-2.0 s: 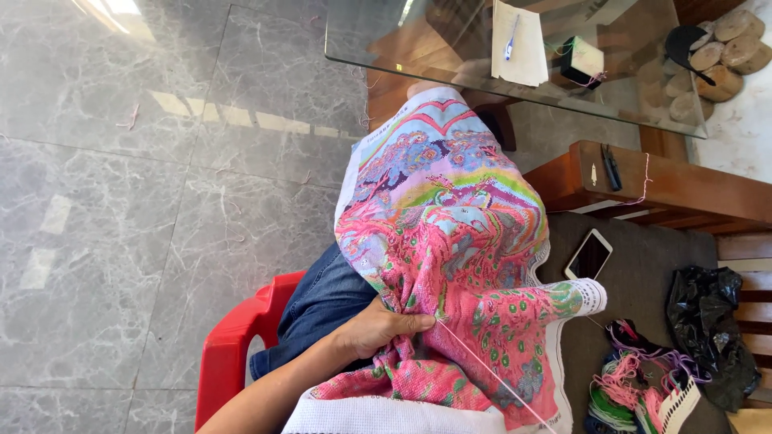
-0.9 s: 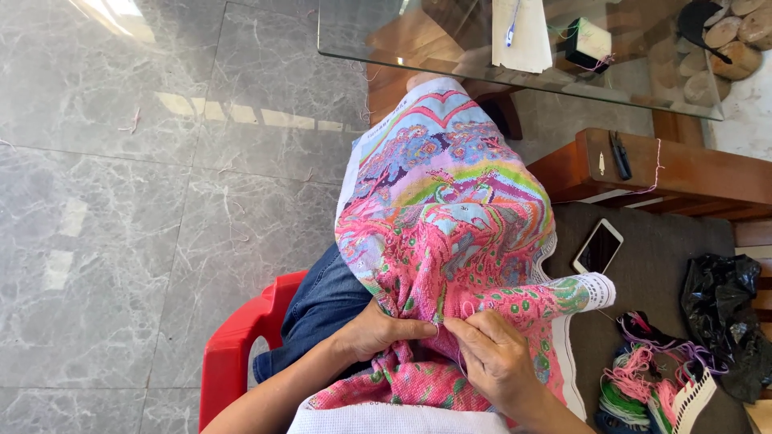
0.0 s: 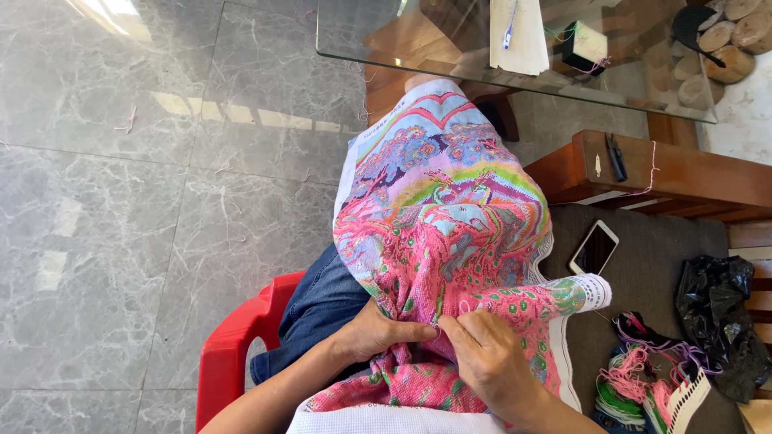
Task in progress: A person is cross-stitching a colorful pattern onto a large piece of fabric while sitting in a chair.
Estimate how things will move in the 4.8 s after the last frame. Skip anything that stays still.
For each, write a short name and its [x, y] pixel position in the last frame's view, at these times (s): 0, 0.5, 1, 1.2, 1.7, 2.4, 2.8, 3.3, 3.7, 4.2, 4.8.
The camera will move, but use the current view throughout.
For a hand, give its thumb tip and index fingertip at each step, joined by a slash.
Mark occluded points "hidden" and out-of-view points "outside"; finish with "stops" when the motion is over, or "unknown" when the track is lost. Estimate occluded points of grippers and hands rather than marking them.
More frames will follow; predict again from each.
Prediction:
needle with pink thread: [439, 324] [442, 321] [440, 322] [439, 322] [438, 323] [428, 323] [440, 301] [464, 259] [543, 221] [439, 318] [518, 229]
left hand: [435, 332]/[437, 291] [429, 322]/[415, 315] [430, 321]/[432, 308] [429, 323]/[438, 303] [430, 324]/[441, 304] [435, 336]/[441, 293] [433, 336]/[439, 298] [432, 332]/[439, 292] [432, 333]/[438, 290] [431, 324]/[427, 309] [442, 276]/[426, 241]
right hand: [454, 323]/[444, 320] [456, 325]/[447, 316] [458, 324]/[445, 313] [456, 325]/[444, 314] [449, 325]/[442, 316] [437, 327]/[430, 316] [436, 321]/[426, 312] [506, 198]/[497, 196] [678, 166]/[670, 164] [448, 324]/[441, 321] [559, 232]/[543, 229]

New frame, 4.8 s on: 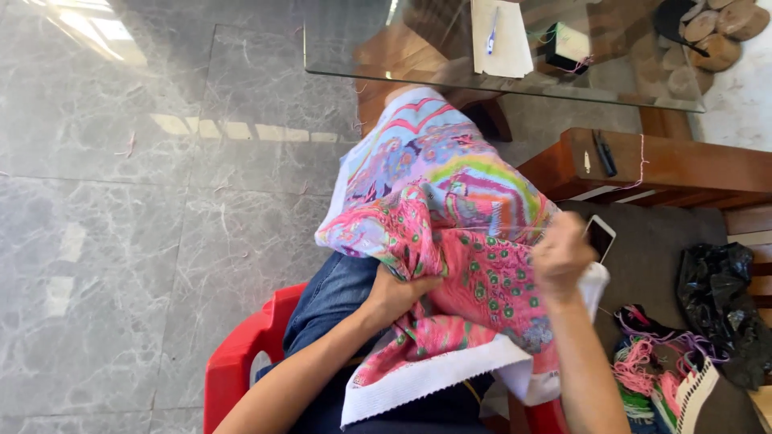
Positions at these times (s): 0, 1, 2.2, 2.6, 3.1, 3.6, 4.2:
colorful cross-stitch fabric: [444, 247] [440, 227] [446, 223] [434, 226] [419, 230] stops
needle with pink thread: [513, 229] [521, 210] [482, 258] [461, 265] [437, 278] stops
left hand: [440, 280]/[423, 247] [441, 255]/[424, 221] [459, 264]/[458, 248] [437, 277]/[442, 260] [420, 284]/[424, 266] stops
right hand: [552, 230]/[537, 228] [554, 196]/[555, 176] [486, 261]/[479, 259] [467, 284]/[459, 274] [445, 288]/[438, 280] [450, 289]/[438, 280] [446, 285]/[435, 275]

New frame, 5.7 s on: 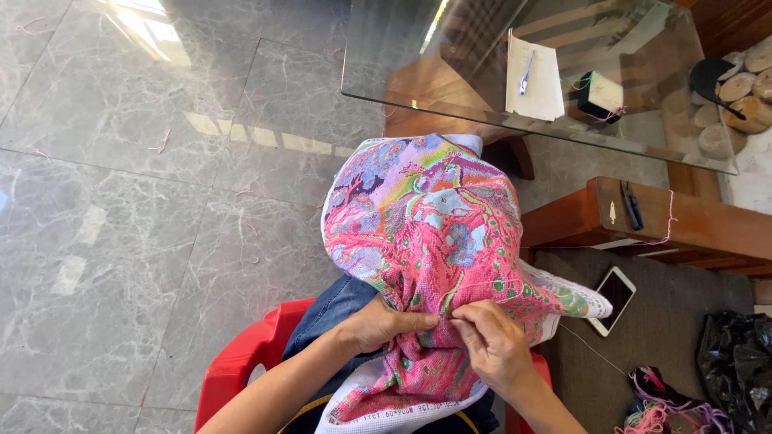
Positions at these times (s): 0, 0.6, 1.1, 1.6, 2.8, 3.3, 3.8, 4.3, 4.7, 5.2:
needle with pink thread: [450, 315] [448, 318] hidden hidden [456, 331] [455, 325] [452, 328] [461, 324] [471, 327] [464, 323]
left hand: [438, 316]/[442, 286] [443, 331]/[442, 304] [442, 328]/[444, 288] [446, 336]/[450, 301] [443, 337]/[447, 307] [440, 328]/[426, 329] [440, 328]/[441, 321] [444, 342]/[446, 313] [442, 339]/[444, 306] [438, 341]/[435, 322]

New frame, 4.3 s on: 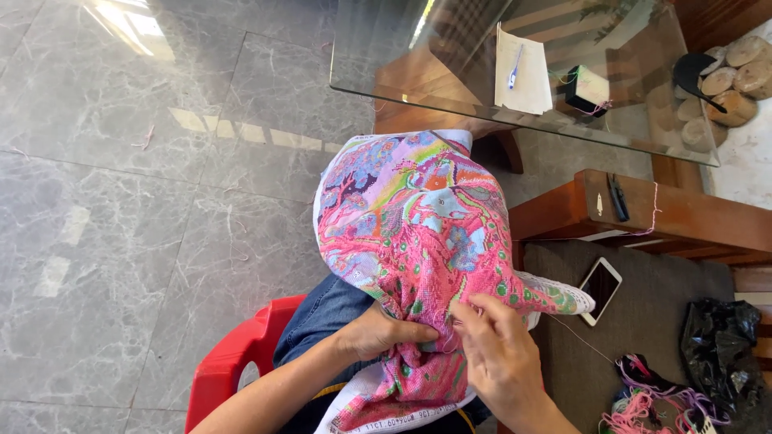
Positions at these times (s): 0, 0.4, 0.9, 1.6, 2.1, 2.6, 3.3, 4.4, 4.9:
needle with pink thread: [454, 316] [464, 319] [457, 314] [602, 366] [471, 312] [564, 242] [446, 317] stops
left hand: [438, 333]/[439, 305] [436, 331]/[437, 298] [431, 333]/[428, 314] [438, 333]/[443, 304] [432, 320]/[439, 309] [437, 319]/[435, 280] [434, 323]/[436, 302] [436, 326]/[432, 310] [437, 321]/[420, 326]
right hand: [456, 325]/[454, 308] [474, 356]/[470, 348] [430, 326]/[430, 323] [643, 352]/[657, 362] [460, 335]/[455, 323] [648, 245]/[632, 261] [452, 332]/[449, 319] [455, 325]/[445, 316] [454, 323]/[451, 316]

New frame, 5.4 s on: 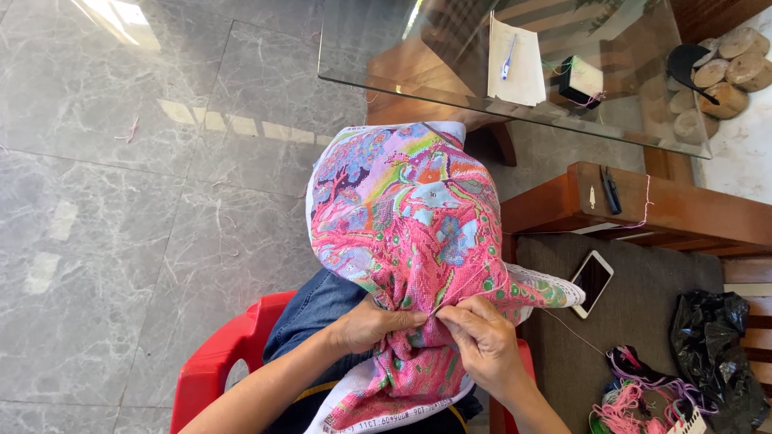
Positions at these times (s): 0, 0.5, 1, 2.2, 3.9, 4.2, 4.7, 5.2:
colorful cross-stitch fabric: [417, 253] [417, 255] [419, 254] [420, 256] [427, 262] [429, 262] [436, 264] [437, 263]
needle with pink thread: [438, 312] [437, 313] [439, 311] [448, 319] [474, 392] [447, 350] stops
left hand: [427, 318]/[420, 316] [425, 321]/[419, 320] [427, 322]/[430, 313] [436, 333]/[437, 309] [436, 337]/[444, 303] [440, 345]/[444, 321] [441, 344]/[430, 344] [444, 346]/[442, 336]
right hand: [444, 321]/[437, 310] [442, 321]/[436, 316] [443, 324]/[437, 320] [454, 330]/[452, 330] outside [461, 359]/[461, 347] [473, 351]/[462, 341] [475, 352]/[463, 343]

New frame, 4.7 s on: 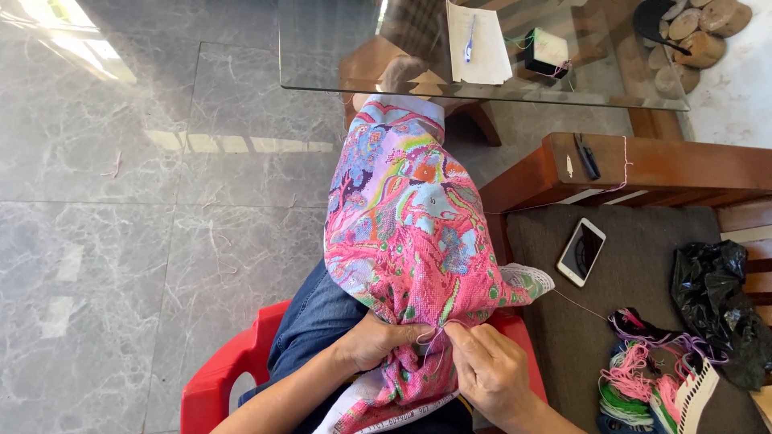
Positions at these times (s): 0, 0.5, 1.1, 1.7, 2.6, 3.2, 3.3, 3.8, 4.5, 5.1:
needle with pink thread: [437, 334] [440, 334] [454, 327] [448, 331] [449, 343] [430, 341] [431, 332] [501, 187] [450, 305] [452, 305]
left hand: [432, 330]/[422, 332] [436, 331]/[434, 322] [448, 326]/[442, 320] [440, 325]/[446, 313] [439, 339]/[446, 320] [432, 341]/[435, 315] [431, 340]/[435, 311] [426, 339]/[427, 319] [424, 330]/[431, 312] [424, 332]/[430, 313]
right hand: [462, 332]/[450, 325] [463, 333]/[450, 326] [470, 329]/[462, 319] [462, 332]/[460, 324] [457, 338]/[461, 338] [442, 321]/[430, 318] [436, 305]/[435, 311] [593, 87]/[593, 84] [442, 332]/[440, 322] [446, 326]/[437, 321]

